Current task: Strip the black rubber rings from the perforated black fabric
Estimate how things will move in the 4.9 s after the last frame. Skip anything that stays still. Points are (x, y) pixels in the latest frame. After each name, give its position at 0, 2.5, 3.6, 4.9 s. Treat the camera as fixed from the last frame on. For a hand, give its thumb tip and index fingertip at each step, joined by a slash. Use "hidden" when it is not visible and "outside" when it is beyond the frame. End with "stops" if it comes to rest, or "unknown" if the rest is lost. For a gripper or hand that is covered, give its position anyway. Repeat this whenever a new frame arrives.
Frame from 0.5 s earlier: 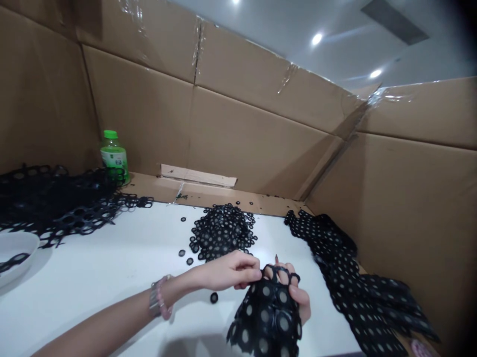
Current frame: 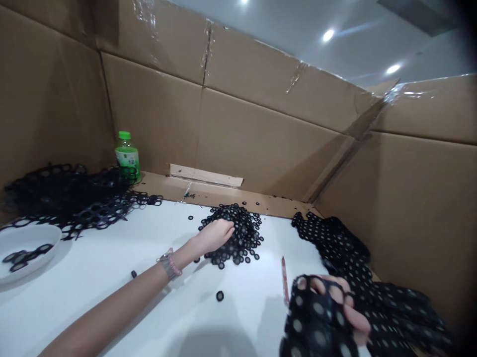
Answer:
perforated black rubber sheet: (317, 319) (300, 319) hidden (251, 284)
left hand: (234, 230)/(228, 238) (256, 261)/(248, 276) (225, 236)/(221, 242) (253, 243)/(256, 247)
right hand: (341, 306)/(337, 306) (337, 304)/(315, 305) unknown

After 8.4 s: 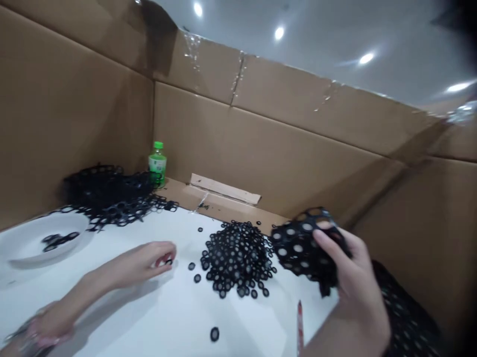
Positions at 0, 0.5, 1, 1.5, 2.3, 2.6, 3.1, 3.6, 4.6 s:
perforated black rubber sheet: (306, 248) (270, 242) (274, 240) (268, 223) (259, 231) (256, 230) (259, 212) (245, 237) (206, 249)
left hand: (172, 262)/(172, 265) (236, 221)/(237, 224) (270, 230)/(271, 228) (267, 224)/(266, 203) (263, 215)/(265, 218) (262, 213)/(266, 216) (255, 208)/(248, 212) (263, 217)/(258, 223) (224, 206)/(235, 211)
right hand: (315, 232)/(312, 230) (289, 228)/(285, 227) (285, 231)/(283, 230) (282, 235)/(281, 236) (273, 229)/(274, 226) (272, 227)/(273, 226) (264, 214)/(282, 209) (259, 221)/(272, 244) unknown

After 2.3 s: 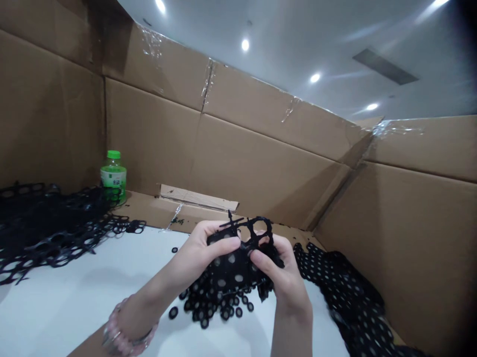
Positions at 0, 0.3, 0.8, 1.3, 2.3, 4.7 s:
perforated black rubber sheet: (238, 258) (236, 256) (237, 235) (223, 270) (175, 312) (244, 254)
left hand: (241, 240)/(244, 241) (240, 239)/(245, 239) (233, 231)/(226, 235) (242, 243)/(237, 251) (196, 248)/(211, 246) (219, 221)/(209, 238)
right hand: (252, 253)/(253, 249) (252, 251)/(252, 248) (243, 237)/(260, 228) (238, 248)/(252, 272) unknown

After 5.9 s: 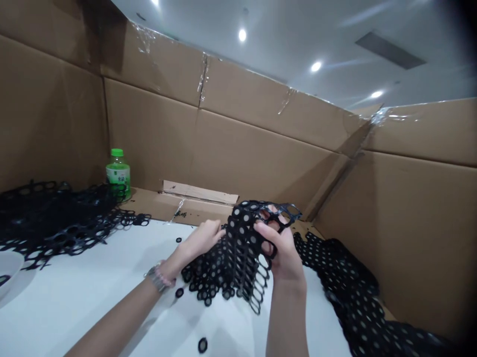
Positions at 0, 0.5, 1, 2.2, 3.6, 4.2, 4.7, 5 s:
perforated black rubber sheet: (250, 243) (239, 235) (239, 221) (232, 234) (222, 273) (218, 275) (230, 283) (234, 285)
left hand: (224, 231)/(221, 238) (238, 227)/(227, 240) (233, 226)/(226, 233) (232, 228)/(224, 203) (229, 236)/(229, 218) (224, 241)/(223, 233) (229, 248)/(215, 254) (228, 251)/(219, 254)
right hand: (260, 222)/(265, 213) (242, 221)/(250, 211) (238, 222)/(244, 217) (252, 225)/(251, 207) (238, 251)/(234, 253) (225, 268)/(233, 259) (238, 265)/(241, 244) (244, 267)/(242, 249)

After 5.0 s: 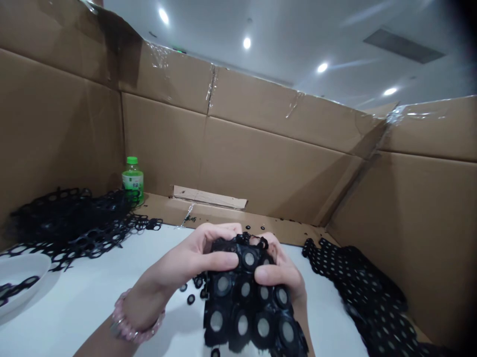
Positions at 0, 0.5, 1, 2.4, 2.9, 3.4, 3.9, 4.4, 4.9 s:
perforated black rubber sheet: (250, 296) (243, 286) (234, 304) (244, 272) (261, 255) (253, 249) (218, 274) (210, 283) (233, 273)
left hand: (243, 259)/(233, 263) (234, 245)/(230, 251) (233, 262)/(222, 274) (235, 252)/(247, 253) (225, 229)/(226, 234) (231, 218)/(241, 234) (213, 261)/(217, 256) (207, 262)/(211, 267) (236, 249)/(216, 258)
right hand: (260, 277)/(256, 257) (249, 258)/(252, 238) (244, 273)/(245, 272) (263, 230)/(264, 244) (292, 222)/(287, 228) (278, 221)/(280, 226) (278, 247)/(274, 237) (219, 300)/(214, 269) (236, 244)/(232, 245)

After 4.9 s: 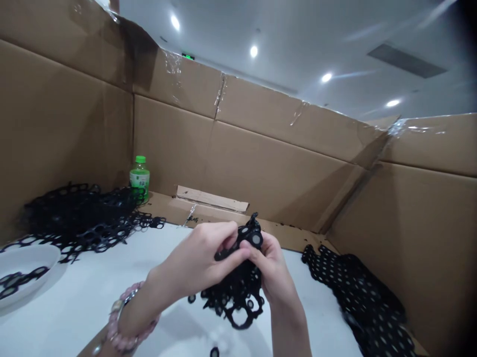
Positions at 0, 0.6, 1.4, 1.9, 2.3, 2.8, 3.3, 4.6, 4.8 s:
perforated black rubber sheet: (238, 270) (276, 255) (260, 257) (276, 259) (279, 261) (268, 251) (291, 267) (223, 261) (246, 247)
left hand: (242, 248)/(223, 256) (217, 202)/(211, 218) (249, 259)/(221, 262) (225, 212)/(215, 228) (234, 248)/(225, 253) (257, 259)/(238, 267) (227, 214)/(216, 226) (229, 243)/(230, 235) (228, 225)/(220, 216)
right hand: (243, 243)/(237, 244) (281, 234)/(274, 238) (257, 251)/(266, 234) (287, 244)/(284, 254) (282, 251)/(283, 245) (257, 249)/(264, 235) (305, 251)/(307, 249) (241, 273)/(241, 237) (246, 245)/(250, 233)

